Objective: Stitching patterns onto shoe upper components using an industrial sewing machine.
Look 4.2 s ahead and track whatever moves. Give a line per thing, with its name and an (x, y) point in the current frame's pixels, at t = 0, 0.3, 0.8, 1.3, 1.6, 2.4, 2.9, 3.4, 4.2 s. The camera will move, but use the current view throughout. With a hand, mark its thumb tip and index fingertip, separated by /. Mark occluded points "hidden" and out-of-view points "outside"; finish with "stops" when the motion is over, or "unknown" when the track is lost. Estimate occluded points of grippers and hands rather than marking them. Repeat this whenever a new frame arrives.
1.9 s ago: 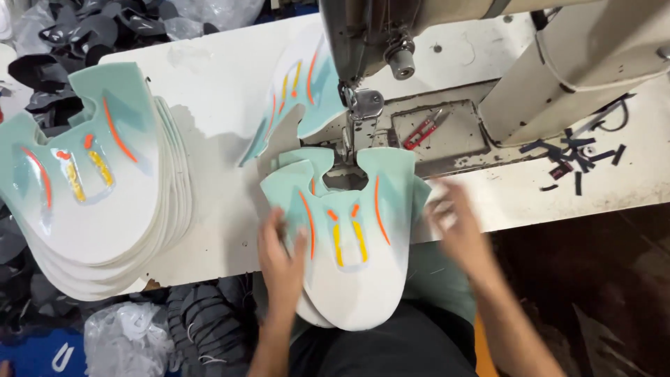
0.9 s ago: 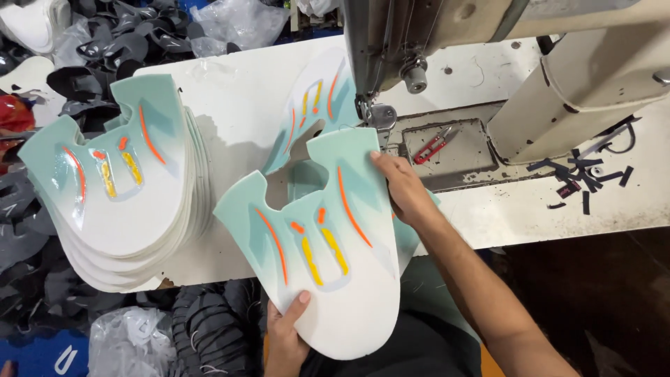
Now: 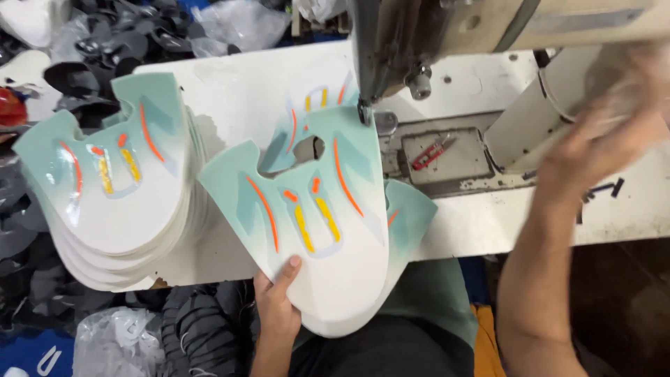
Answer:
mint and white shoe upper: (317, 96) (317, 96) (309, 100) (332, 76) (375, 38) (339, 56) stops
mint and white shoe upper: (317, 220) (316, 221) (325, 222) (327, 223) (341, 222) (311, 196) (308, 154) (304, 116) (288, 88)
metal sewing machine lever: (639, 109) (636, 115) hidden hidden hidden outside stops
left hand: (296, 261)/(288, 238) (295, 260)/(293, 241) (313, 255)/(308, 243) (319, 256)/(317, 250) (327, 256)/(323, 245) (290, 230)/(284, 211) (289, 183)/(282, 167) (288, 149)/(277, 134) (286, 128)/(273, 114)
right hand: (612, 93)/(630, 62) (595, 122)/(626, 105) (376, 95)/(391, 89) (370, 86)/(372, 65) (364, 82)/(361, 69) (377, 171)/(367, 182) (376, 152)/(363, 160) (376, 149)/(360, 162) (373, 134)/(359, 150)

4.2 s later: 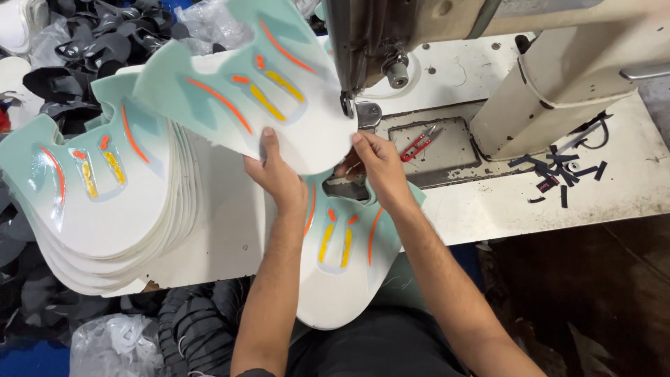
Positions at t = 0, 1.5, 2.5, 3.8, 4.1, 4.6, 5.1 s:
mint and white shoe upper: (272, 92) (292, 166) (297, 116) (295, 97) stops
mint and white shoe upper: (336, 244) (336, 244) (336, 244) (336, 244) (325, 233) (327, 249) (311, 243)
left hand: (270, 132)/(258, 119) (325, 251)/(310, 222) (321, 160)/(299, 143) (296, 242)/(264, 221) (330, 280)/(306, 251) (314, 292)/(298, 260) (294, 287)/(288, 257)
right hand: (357, 135)/(344, 150) (357, 143)/(343, 144) (356, 145)/(347, 152) (462, 215)/(465, 187) (381, 258)/(393, 221) (380, 220)/(374, 185) (360, 145)/(346, 161)

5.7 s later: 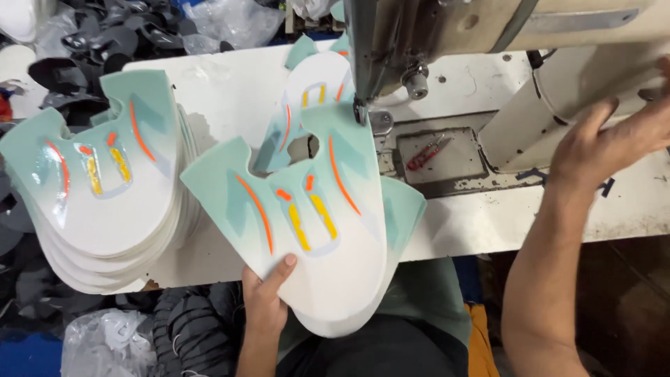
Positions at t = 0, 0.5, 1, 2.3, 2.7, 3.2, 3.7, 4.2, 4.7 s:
mint and white shoe upper: (313, 97) (313, 97) (316, 77) (319, 47) stops
mint and white shoe upper: (311, 220) (319, 223) (325, 233) (300, 139) (296, 108) (270, 98) (263, 139) (302, 174) (301, 145)
left hand: (292, 259)/(279, 231) (303, 257)/(296, 238) (312, 257)/(300, 242) (277, 165)/(269, 150) (275, 138)/(265, 125) (279, 147)/(271, 130) (322, 191)/(319, 184) (332, 260)/(316, 218) (333, 211)/(310, 186)
right hand: (611, 104)/(658, 68) (545, 118)/(559, 84) (361, 95)/(359, 84) (369, 169)/(355, 172) (367, 151)/(354, 158) (367, 145)/(357, 159) (362, 159)/(344, 169) (374, 146)/(362, 145) (370, 148)/(358, 148)

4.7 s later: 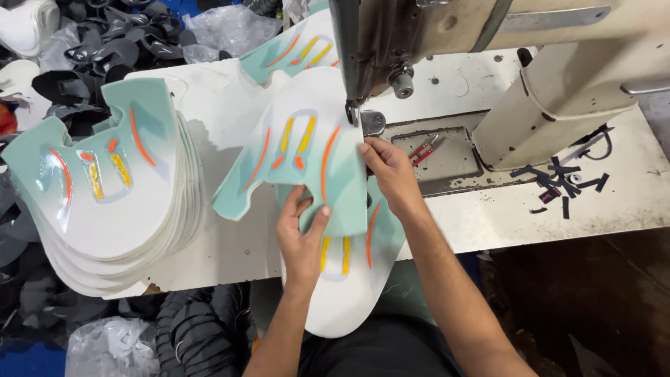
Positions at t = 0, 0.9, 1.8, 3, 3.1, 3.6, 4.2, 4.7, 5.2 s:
mint and white shoe upper: (295, 145) (304, 99) (312, 101) (312, 101) (312, 101) (312, 101) (312, 101) (310, 83) hidden
mint and white shoe upper: (338, 257) (338, 257) (338, 257) (317, 250) (314, 246) (302, 219) (312, 216) (325, 228) (308, 218)
left hand: (328, 208)/(306, 184) (328, 127)/(305, 110) (303, 248)/(274, 226) (309, 301)/(306, 277) (305, 295)/(300, 270) (292, 265)/(287, 244) (302, 256)/(296, 241) (318, 264)/(308, 250) (277, 254)/(276, 233)
right hand: (363, 145)/(351, 146) (364, 138)/(355, 148) (437, 244)/(436, 210) (364, 149)/(350, 164) (362, 144)/(348, 159) (532, 88)/(547, 58) (483, 105)/(481, 85) (358, 83)/(353, 77) (367, 188)/(365, 200)

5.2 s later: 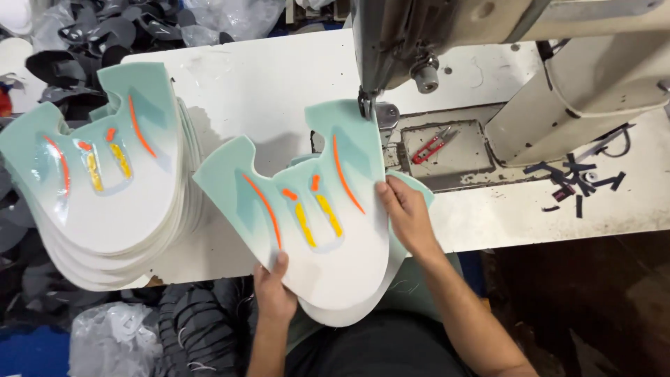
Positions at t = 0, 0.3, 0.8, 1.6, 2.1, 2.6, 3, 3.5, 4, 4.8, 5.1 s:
mint and white shoe upper: (316, 217) (313, 190) (307, 147) (293, 93) (270, 120) (302, 170) (305, 177) (307, 147) (316, 126) (321, 66) (328, 96)
metal sewing machine lever: (665, 85) (665, 85) (665, 85) (665, 85) (665, 85) (665, 85) (665, 85) (665, 85) (665, 85) (654, 97) outside
left hand: (284, 254)/(282, 231) (287, 225)/(281, 205) (281, 179)/(272, 163) (279, 129)/(267, 117) (300, 175)/(291, 161) (229, 227)/(279, 198) (347, 256)/(323, 230) (352, 207)/(340, 188) (343, 153)/(327, 137) (339, 87)/(323, 76) (318, 136)/(325, 124)
right hand: (378, 186)/(375, 197) (379, 157)/(372, 173) (374, 153)/(360, 162) (371, 139)/(358, 150) (376, 139)/(362, 156) (369, 154)/(356, 150) (372, 149)/(359, 143) (372, 148)/(361, 146) (369, 153)/(364, 155) (614, 111)/outside (607, 119)/outside

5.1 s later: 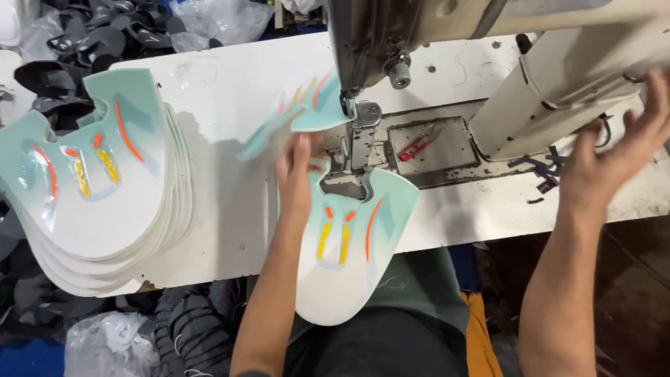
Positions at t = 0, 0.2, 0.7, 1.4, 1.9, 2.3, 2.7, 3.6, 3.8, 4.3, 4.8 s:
mint and white shoe upper: (304, 99) (294, 99) (294, 99) (294, 99) (294, 99) (294, 99) (294, 99) (294, 99) (305, 102) (299, 74) (299, 74)
mint and white shoe upper: (335, 240) (335, 240) (333, 232) (324, 207) (320, 249) (307, 250) (302, 230) (310, 220) (313, 221) (306, 220) (293, 195)
left hand: (303, 139)/(311, 128) (304, 241)/(272, 219) (313, 271)/(291, 248) (275, 217)/(281, 227) (302, 291)/(290, 261) (286, 294)/(287, 265) (282, 272)/(278, 245) (296, 254)/(295, 244) (302, 253)/(294, 241) (293, 256)/(288, 242) (276, 233)/(265, 210)
right hand: (585, 114)/(656, 79) (449, 229)/(456, 193) (389, 236)/(399, 207) (398, 158)/(386, 132) (373, 187)/(365, 182) (366, 149)/(349, 164) (353, 132)/(339, 155) (445, 110)/(442, 74) (350, 91)/(351, 67) (402, 121)/(389, 135) (361, 164)/(356, 175)

